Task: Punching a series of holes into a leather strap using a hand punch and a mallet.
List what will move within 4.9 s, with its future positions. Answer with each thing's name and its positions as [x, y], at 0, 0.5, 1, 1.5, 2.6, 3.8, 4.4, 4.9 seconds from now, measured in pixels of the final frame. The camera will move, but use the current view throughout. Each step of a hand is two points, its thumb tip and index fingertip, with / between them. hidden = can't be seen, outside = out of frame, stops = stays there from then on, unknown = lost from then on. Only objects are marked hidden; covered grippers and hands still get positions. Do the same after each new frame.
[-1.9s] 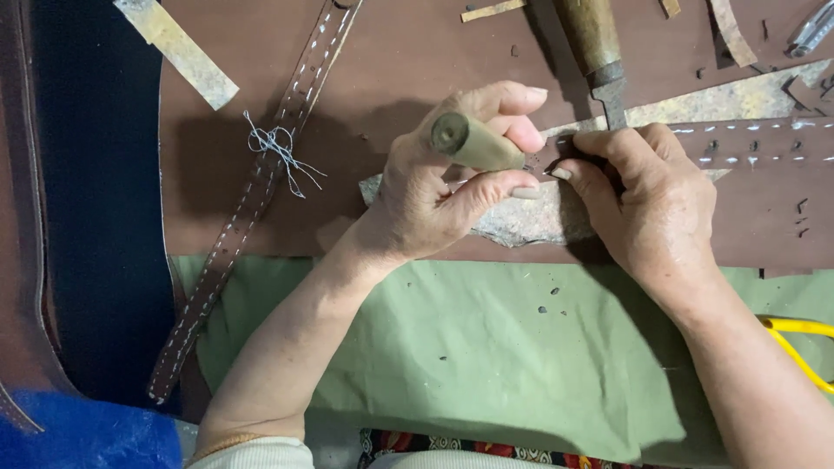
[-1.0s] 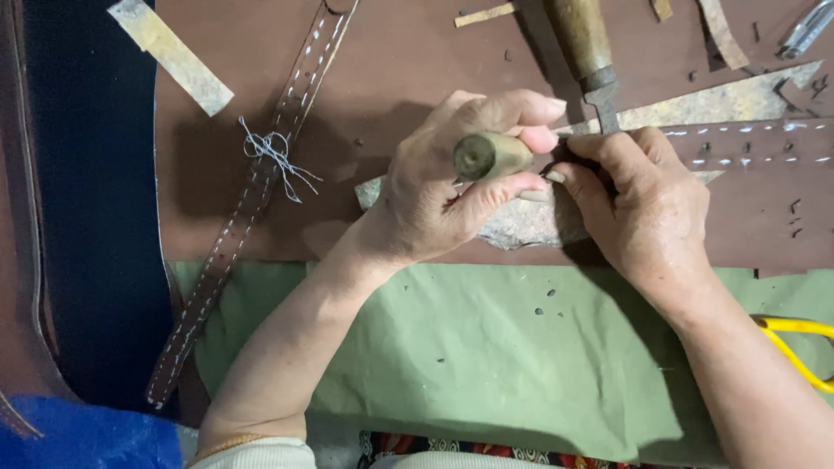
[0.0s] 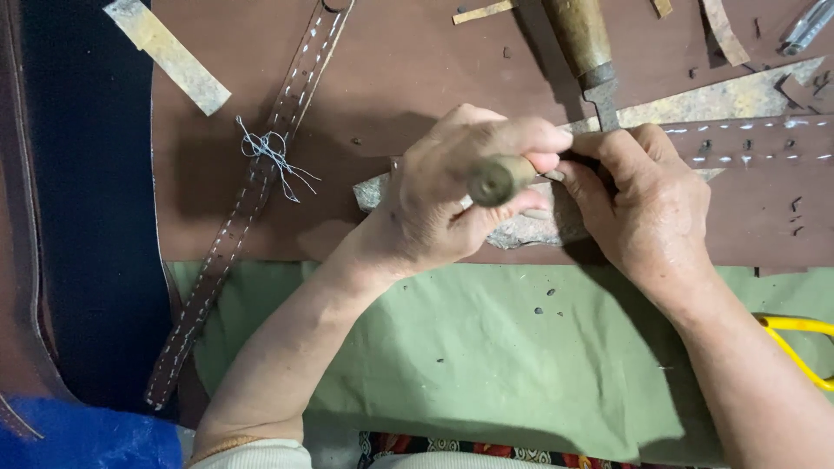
hand punch with pale wooden handle: [504, 177] [527, 166] [513, 161] [498, 155] [458, 125] [528, 157] [558, 169] [530, 149]
large wooden-handled chisel: [594, 68] outside [517, 150] [584, 44] [591, 49] [597, 49] [638, 67] [637, 5]
left hand: [554, 195]/[555, 147] [558, 190]/[572, 150] [545, 216]/[553, 174] [539, 188]/[538, 126] [504, 155]/[484, 82] [569, 183]/[555, 131] [573, 200]/[559, 153] [551, 190]/[564, 123]
right hand: [569, 168]/[573, 144] [786, 264]/outside [630, 261]/[615, 226] [567, 165]/[571, 129] [558, 166]/[571, 134] [573, 165]/[581, 126] [814, 294]/[823, 252] [637, 153]/[633, 110]

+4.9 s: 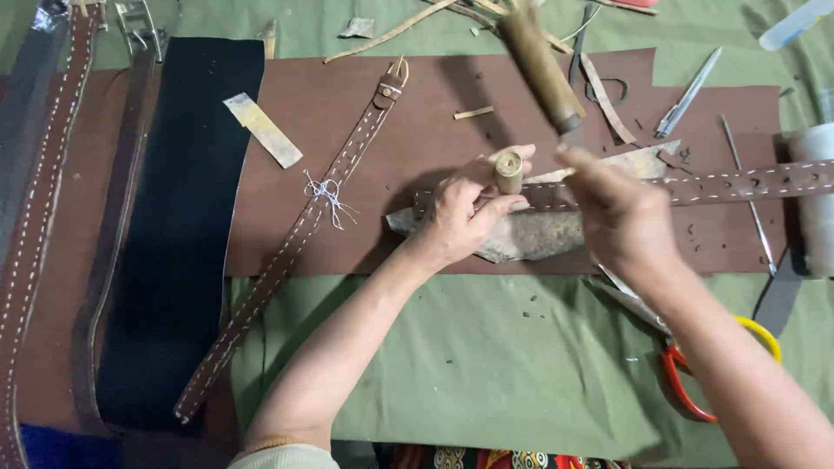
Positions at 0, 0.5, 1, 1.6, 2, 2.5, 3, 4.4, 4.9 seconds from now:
hand punch with pale wooden handle: [508, 173] [479, 179] [414, 140] [463, 172] [463, 172] [466, 175] [497, 179] [479, 179] [466, 160]
large wooden-handled chisel: [558, 104] [533, 133] [532, 135] [536, 135] [537, 136] [536, 136] [546, 114] [534, 131] [535, 131]
left hand: [523, 198]/[525, 157] [512, 190]/[481, 168] [449, 145]/[424, 128] [507, 188]/[483, 164] [507, 186]/[486, 179] [511, 190]/[484, 168] [536, 183]/[504, 168] [518, 195]/[497, 162] [500, 182]/[487, 151]
right hand: [573, 184]/[565, 157] [529, 213]/[531, 186] [522, 211]/[531, 182] [523, 209]/[532, 183] [523, 209]/[532, 183] [527, 209]/[533, 183] [559, 190]/[570, 146] [527, 206]/[530, 181] [522, 203]/[529, 180]

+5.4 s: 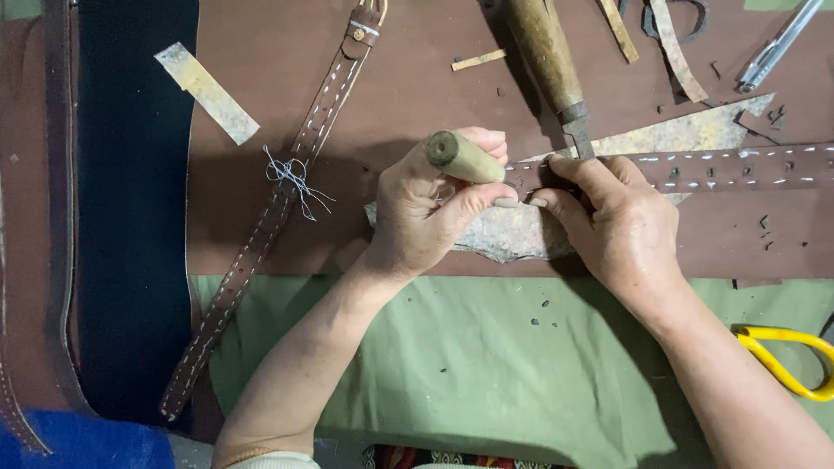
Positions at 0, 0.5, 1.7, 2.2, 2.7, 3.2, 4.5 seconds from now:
hand punch with pale wooden handle: [468, 159] [479, 176] [535, 210] [528, 192] [454, 148] [454, 135] [485, 169]
large wooden-handled chisel: [566, 95] [569, 99] [562, 180] [543, 97] [547, 98] stops
left hand: [512, 185]/[496, 144] [524, 197]/[506, 154] [557, 238]/[524, 199] [549, 213]/[541, 166] [512, 167]/[475, 144] [494, 161]/[471, 112] [519, 191]/[515, 150]
right hand: [542, 194]/[553, 163] [544, 196]/[553, 164] [657, 301]/[644, 258] [556, 193]/[549, 171] [543, 194]/[544, 173] stops

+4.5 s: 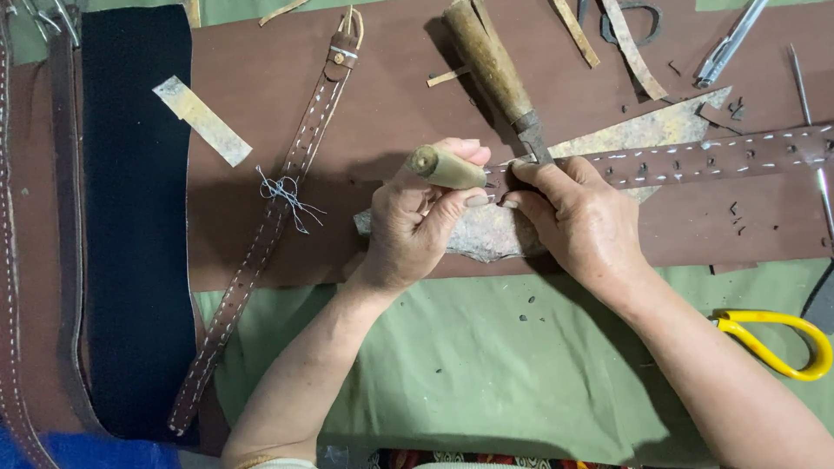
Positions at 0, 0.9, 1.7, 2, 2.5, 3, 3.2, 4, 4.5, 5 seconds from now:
hand punch with pale wooden handle: [451, 171] [499, 191] [488, 168] [479, 197] [409, 153] [422, 155] [432, 159] [466, 174] [493, 174] [501, 188]
large wooden-handled chisel: [515, 103] [514, 163] [521, 93] [519, 94] [520, 97] [525, 98] [526, 97] [526, 97] outside [532, 152]
left hand: [483, 189]/[475, 152] [490, 219]/[494, 178] [496, 198]/[483, 140] [509, 210]/[499, 163] [435, 160]/[412, 141] [451, 180]/[431, 119] [454, 179]/[441, 124] [479, 180]/[478, 149] [484, 192]/[497, 157] [505, 214]/[495, 167]
right hand: [517, 196]/[517, 170] [612, 290]/[585, 236] [523, 190]/[523, 162] [518, 191]/[517, 167] [512, 192]/[516, 168] [514, 195]/[520, 170] [514, 194]/[520, 168] [515, 193]/[521, 167] [758, 268]/[798, 238] [621, 275]/[594, 223]

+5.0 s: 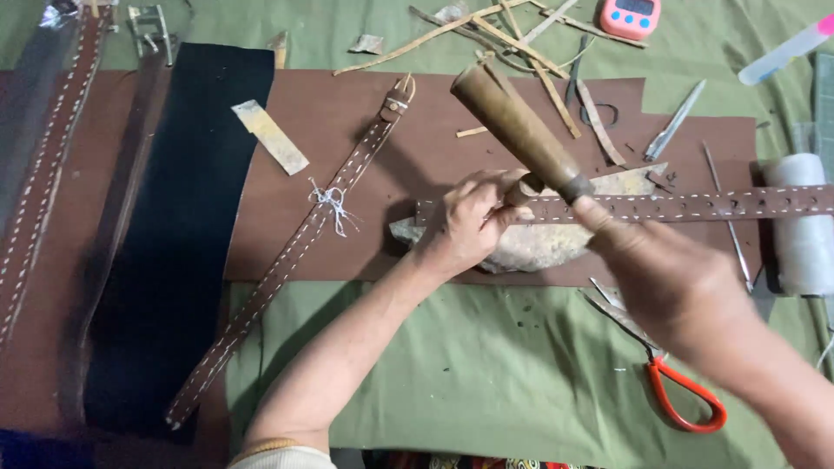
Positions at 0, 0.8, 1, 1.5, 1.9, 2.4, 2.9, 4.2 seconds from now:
hand punch with pale wooden handle: [523, 190] [511, 171] [501, 171] [457, 143] [472, 156] [483, 169] [487, 175] [512, 187]
large wooden-handled chisel: [550, 162] [524, 152] [524, 151] [529, 153] [529, 152] [530, 152] [530, 153] [521, 151]
left hand: [525, 208]/[519, 176] [527, 194]/[507, 164] [531, 193]/[493, 162] [491, 168]/[483, 169] [497, 182]/[488, 149] [506, 194]/[499, 165] [511, 197]/[504, 165] [522, 210]/[514, 178]
right hand: [606, 251]/[591, 206] [530, 213]/[528, 203] [538, 216]/[546, 221] [527, 209]/[529, 202] [527, 210]/[529, 203] [529, 210]/[529, 202] [528, 210]/[529, 202] [633, 250]/[577, 222]

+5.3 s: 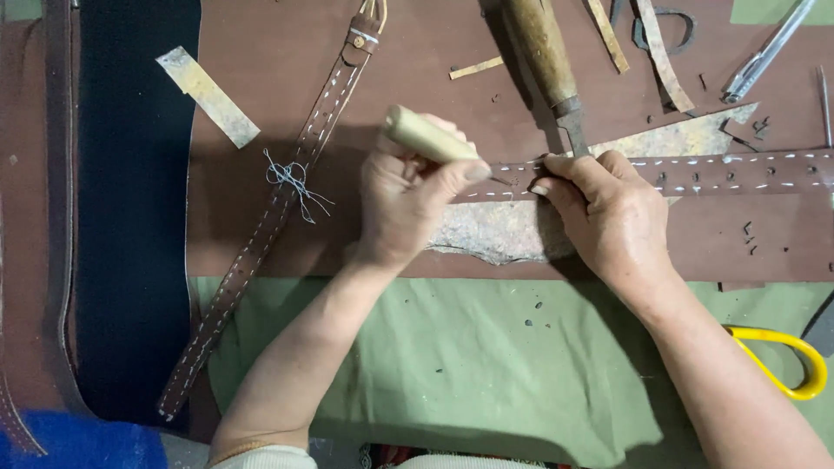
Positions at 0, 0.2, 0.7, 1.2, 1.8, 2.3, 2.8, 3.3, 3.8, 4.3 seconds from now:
hand punch with pale wooden handle: [438, 143] [407, 120] [461, 147] [483, 162] [523, 191] [512, 176] [471, 170] [414, 131] [457, 154] [469, 159]
large wooden-handled chisel: [559, 89] [561, 86] [560, 88] [562, 89] [540, 150] [664, 48] [566, 90] [572, 88] stops
left hand: [491, 169]/[467, 135] [451, 154]/[433, 97] [494, 171]/[485, 136] [510, 180]/[499, 171] [534, 207]/[521, 164] [520, 197]/[531, 156] [516, 187]/[491, 158] [440, 151]/[422, 110] [483, 183]/[471, 127] [486, 179]/[495, 164]
right hand: [546, 181]/[548, 161] [545, 182]/[548, 160] [543, 181]/[548, 160] [547, 183]/[549, 162] [683, 305]/[628, 230] [656, 193]/[641, 157] [550, 190]/[557, 167] [546, 183]/[562, 156] stops

